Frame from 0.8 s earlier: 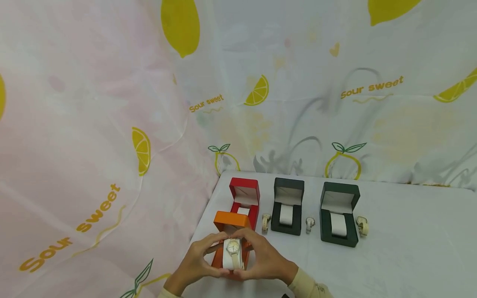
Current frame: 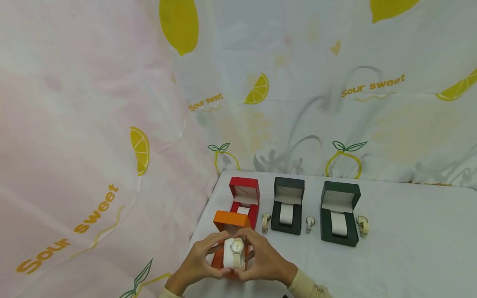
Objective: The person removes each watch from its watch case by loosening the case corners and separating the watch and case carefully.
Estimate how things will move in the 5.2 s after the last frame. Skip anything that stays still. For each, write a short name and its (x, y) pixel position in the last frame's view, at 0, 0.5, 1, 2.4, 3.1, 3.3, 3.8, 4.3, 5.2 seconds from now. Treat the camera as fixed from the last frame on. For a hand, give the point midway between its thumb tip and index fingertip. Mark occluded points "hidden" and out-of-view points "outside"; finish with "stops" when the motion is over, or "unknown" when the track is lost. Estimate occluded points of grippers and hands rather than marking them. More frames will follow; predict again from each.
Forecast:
cream strap watch: (237, 250) (239, 250) (248, 245) (258, 254) (256, 255) (255, 257) (258, 259) (253, 276) (254, 276)
right hand: (229, 255) (230, 253) (239, 244) (251, 244) (252, 244) (251, 246) (252, 249) stops

